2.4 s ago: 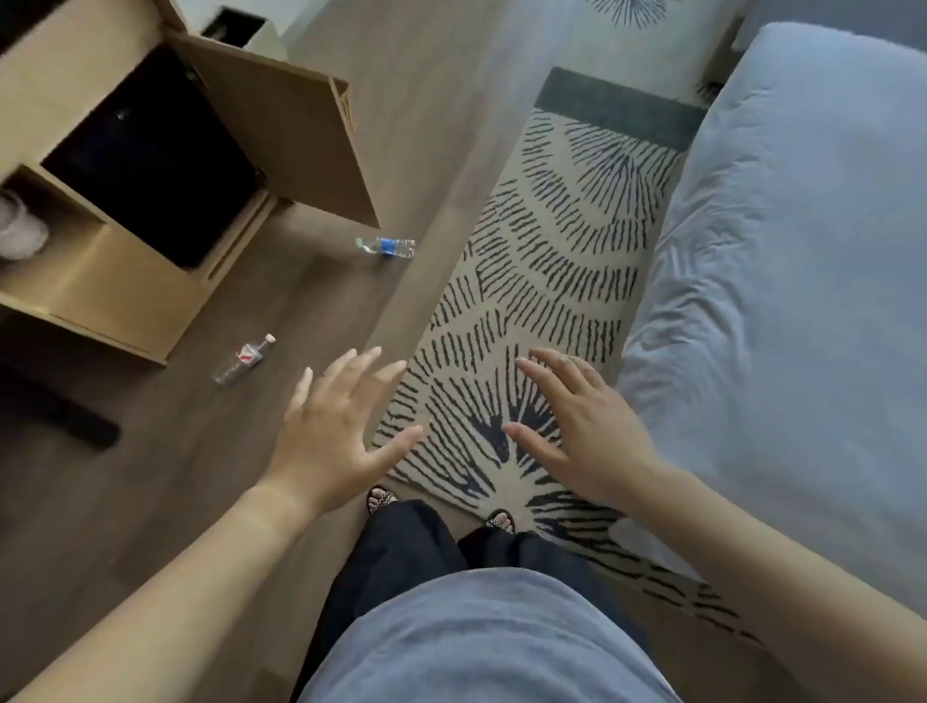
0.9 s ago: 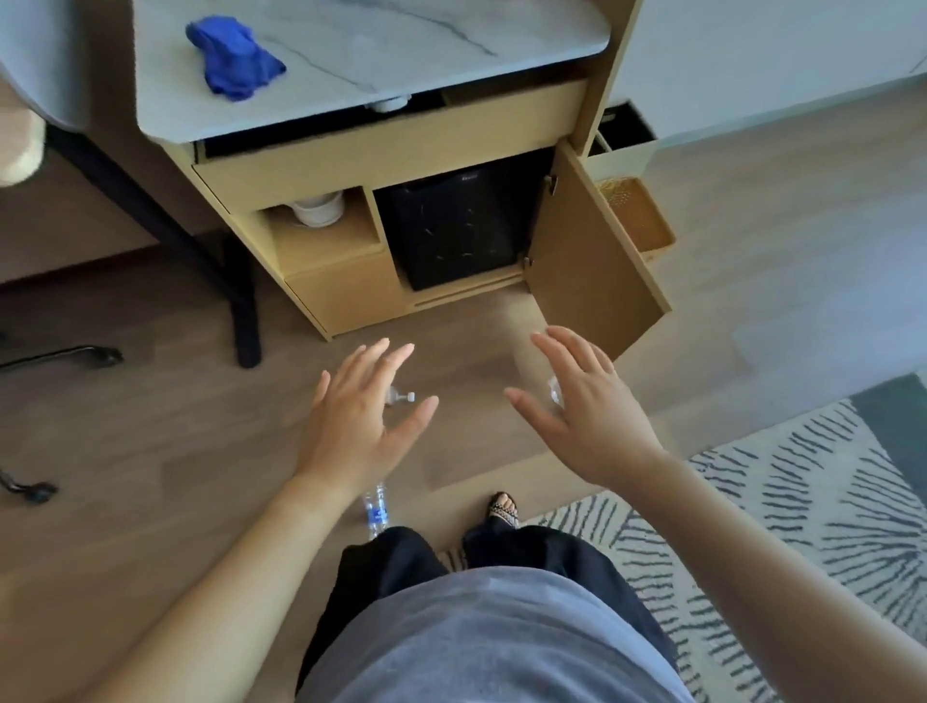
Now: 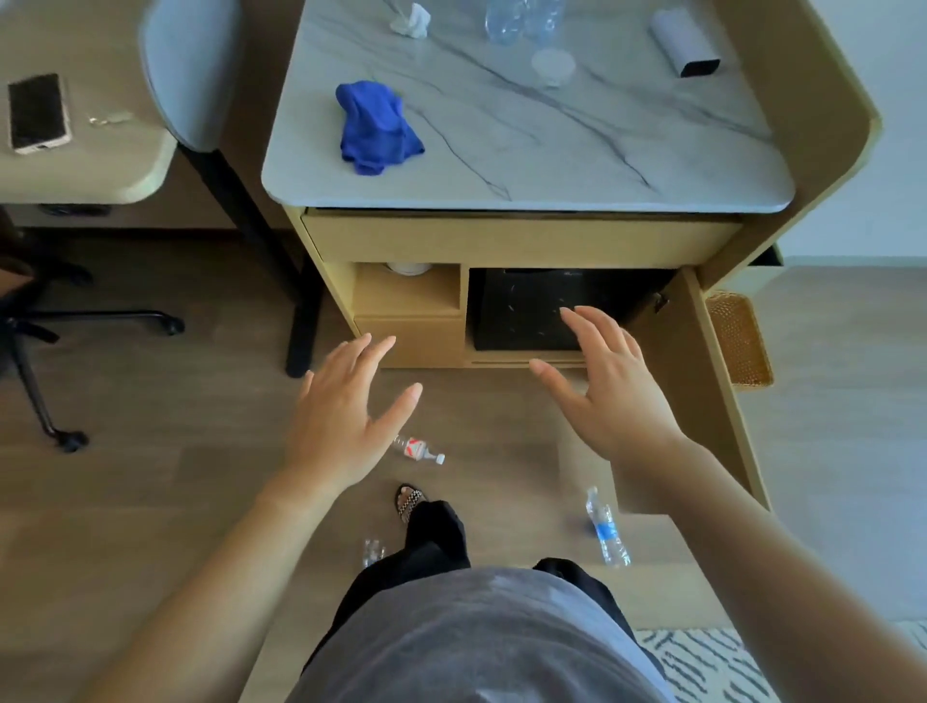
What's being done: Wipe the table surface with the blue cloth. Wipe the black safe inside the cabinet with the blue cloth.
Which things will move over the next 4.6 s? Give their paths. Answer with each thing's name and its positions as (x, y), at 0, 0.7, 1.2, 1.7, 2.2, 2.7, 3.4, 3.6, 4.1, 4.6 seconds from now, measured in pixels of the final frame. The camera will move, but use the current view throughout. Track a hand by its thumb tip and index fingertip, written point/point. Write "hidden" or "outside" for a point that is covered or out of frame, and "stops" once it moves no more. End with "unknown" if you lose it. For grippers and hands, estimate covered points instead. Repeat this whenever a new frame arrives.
blue cloth: (377, 128) (377, 128) (365, 150) (388, 167) (442, 204) (552, 293) (603, 344) (589, 340) (604, 300) (612, 290)
left hand: (411, 383)/(391, 335) (334, 171)/(314, 165) (318, 150)/(304, 139) (310, 157)/(306, 143) (350, 173)/(345, 148) (477, 220)/(479, 207) (559, 311)/(570, 291) (564, 301)/(575, 283) (577, 278)/(587, 261) (596, 275)/(602, 261)
right hand: (534, 360)/(562, 301) (398, 129)/(409, 96) (340, 125)/(339, 87) (353, 141)/(349, 115) (416, 161)/(427, 137) (543, 248)/(561, 223) (606, 318)/(622, 304) (594, 320)/(611, 308) (610, 294)/(628, 291) (624, 289)/(634, 285)

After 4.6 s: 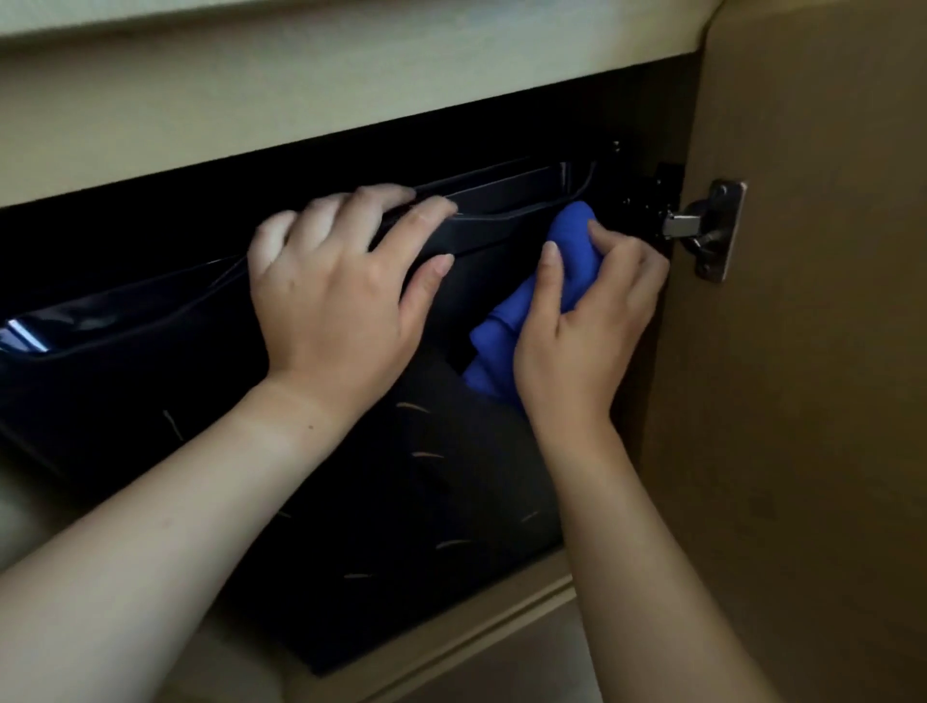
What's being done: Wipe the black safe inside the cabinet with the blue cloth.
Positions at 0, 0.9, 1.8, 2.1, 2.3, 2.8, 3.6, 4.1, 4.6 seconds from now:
blue cloth: (533, 302) (557, 291) (508, 312) (470, 329) (502, 327) (413, 331) (394, 345) (398, 348) (337, 353)
left hand: (435, 240)/(430, 193) (443, 231)/(439, 196) (381, 271)/(388, 197) (393, 260)/(385, 197) (392, 261)/(385, 196) (320, 284)/(306, 218) (284, 310)/(281, 233) (242, 310)/(225, 257) (204, 319)/(215, 258)
right hand: (557, 248)/(581, 240) (583, 236)/(608, 214) (521, 264)/(544, 235) (489, 279)/(515, 250) (523, 274)/(552, 252) (425, 282)/(453, 248) (395, 296)/(418, 255) (417, 295)/(445, 258) (354, 294)/(384, 254)

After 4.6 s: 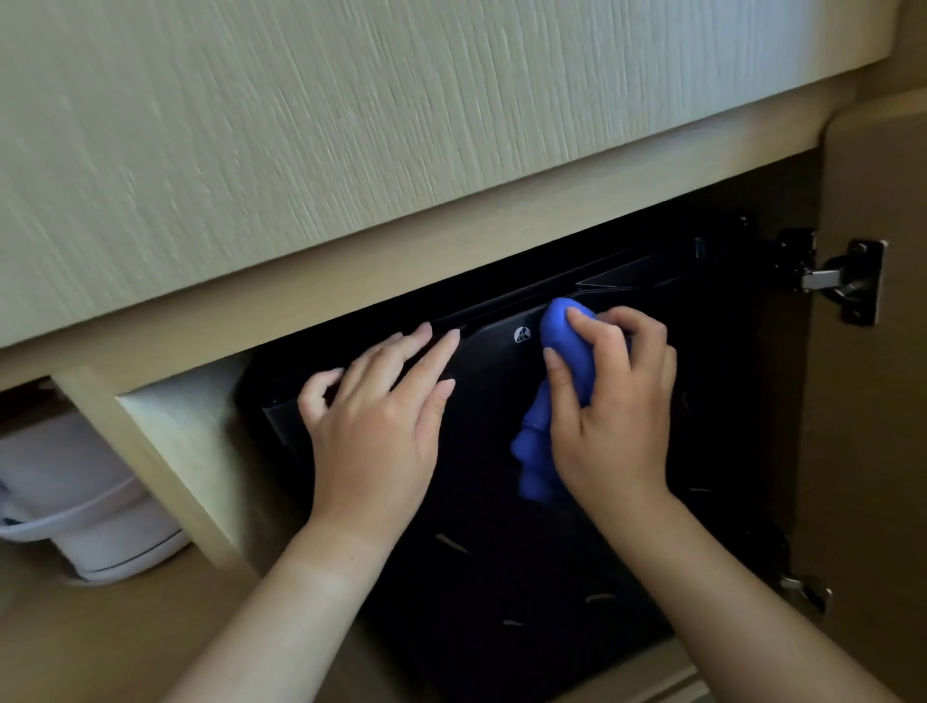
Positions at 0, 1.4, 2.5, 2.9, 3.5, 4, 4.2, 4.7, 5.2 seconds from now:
blue cloth: (555, 396) (437, 460) (422, 502) (342, 510) (364, 523) (428, 511) (493, 471) (602, 418) (595, 428)
left hand: (442, 375)/(448, 330) (335, 487)/(320, 419) (270, 597)/(190, 518) (234, 632)/(202, 552) (223, 641)/(231, 596) (199, 598)/(187, 527) (254, 519)/(226, 449) (524, 353)/(527, 298) (533, 356)/(526, 300)
right hand: (556, 350)/(571, 319) (429, 424)/(450, 387) (405, 479)/(414, 436) (325, 482)/(326, 444) (345, 507)/(340, 472) (410, 487)/(414, 448) (483, 440)/(503, 401) (608, 380)/(631, 351) (586, 394)/(611, 364)

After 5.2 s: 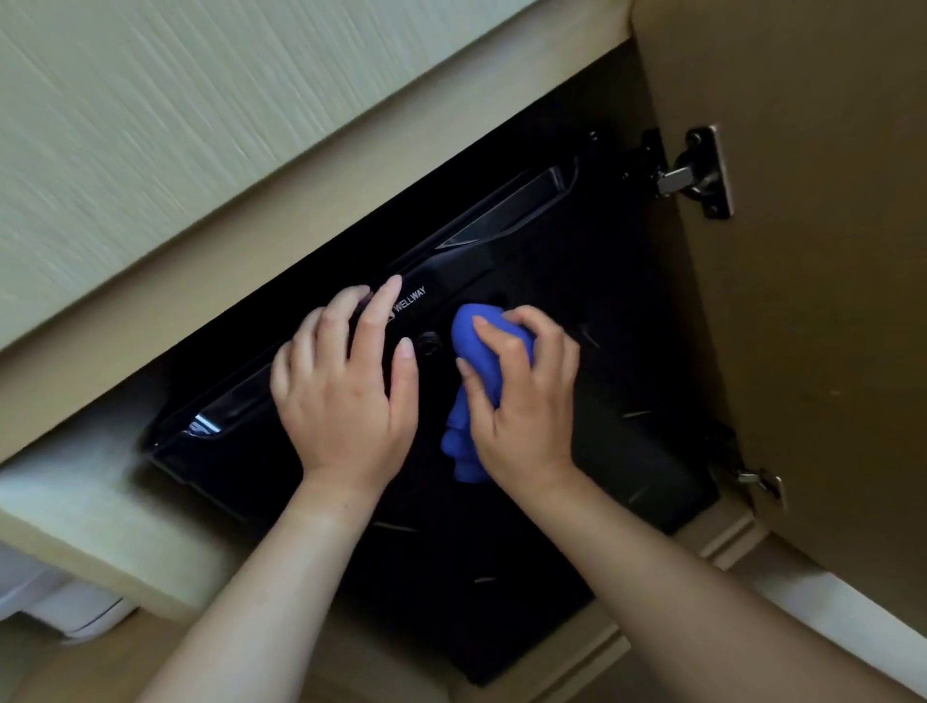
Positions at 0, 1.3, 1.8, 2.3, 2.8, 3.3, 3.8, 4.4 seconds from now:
blue cloth: (479, 388) (587, 343) (598, 354) (602, 401) (611, 410) (627, 421) (569, 440) (495, 493)
left hand: (397, 334)/(379, 279) (519, 267)/(511, 209) (512, 275)/(511, 209) (515, 281)/(511, 208) (543, 336)/(555, 276) (545, 336)/(551, 277) (542, 341)/(552, 287) (397, 375)/(373, 307)
right hand: (465, 357)/(482, 321) (609, 299)/(635, 285) (621, 315)/(647, 302) (623, 367)/(643, 351) (633, 377)/(657, 363) (647, 388)/(668, 374) (579, 406)/(603, 386) (501, 457)/(529, 434)

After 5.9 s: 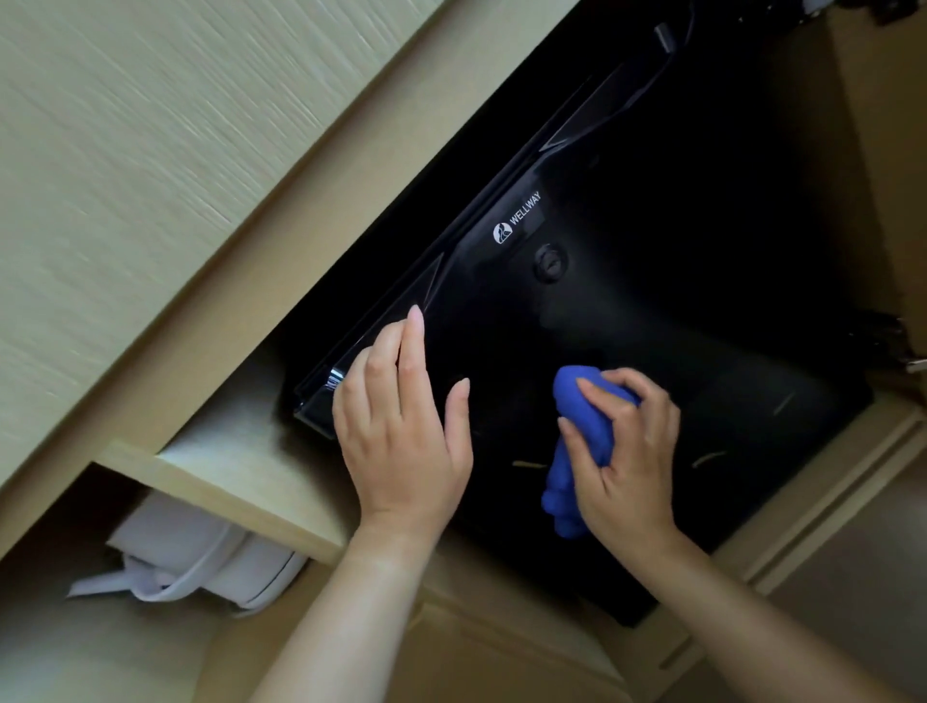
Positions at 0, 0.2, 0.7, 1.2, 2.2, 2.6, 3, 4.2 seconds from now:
blue cloth: (582, 444) (589, 391) (583, 393) (569, 443) (496, 498) (516, 529) (446, 522) (523, 479)
left hand: (452, 373)/(398, 315) (454, 369)/(399, 310) (454, 366)/(398, 309) (440, 494)/(388, 424) (393, 593)/(355, 570) (397, 600)/(358, 573) (398, 599)/(359, 573) (365, 545)/(279, 514)
right hand: (572, 414)/(589, 378) (587, 348)/(608, 317) (578, 353)/(591, 319) (554, 400)/(564, 360) (480, 469)/(486, 434) (492, 520)/(488, 485) (425, 510)/(420, 473) (503, 450)/(513, 410)

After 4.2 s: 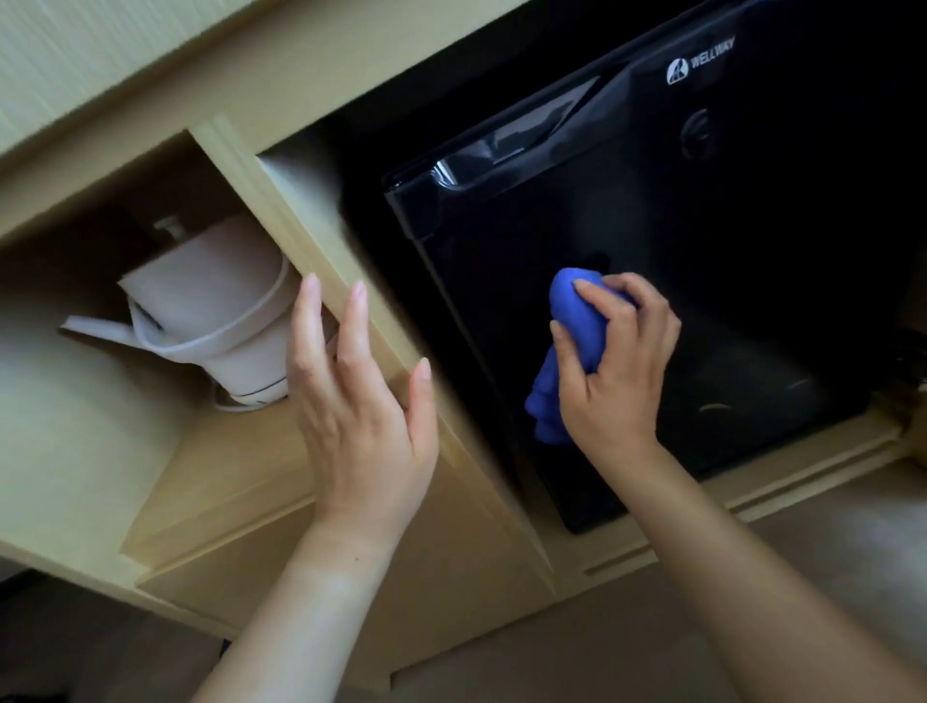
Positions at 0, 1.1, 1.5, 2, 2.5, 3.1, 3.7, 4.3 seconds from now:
blue cloth: (572, 352) (810, 248) (793, 316) (796, 358) (839, 319) (831, 359) (820, 384) (817, 401)
left hand: (413, 353)/(350, 283) (783, 146)/(805, 92) (787, 141)/(803, 89) (829, 232)/(840, 193) (829, 233)/(839, 191) (829, 232)/(839, 192) (844, 271)/(855, 227) (847, 271)/(856, 226)
right hand: (563, 319)/(588, 283) (863, 205)/(889, 194) (845, 279)/(865, 269) (846, 324)/(864, 320) (882, 284)/(899, 275) (883, 330)/(900, 323) (872, 359)/(888, 355) (870, 377)/(888, 374)

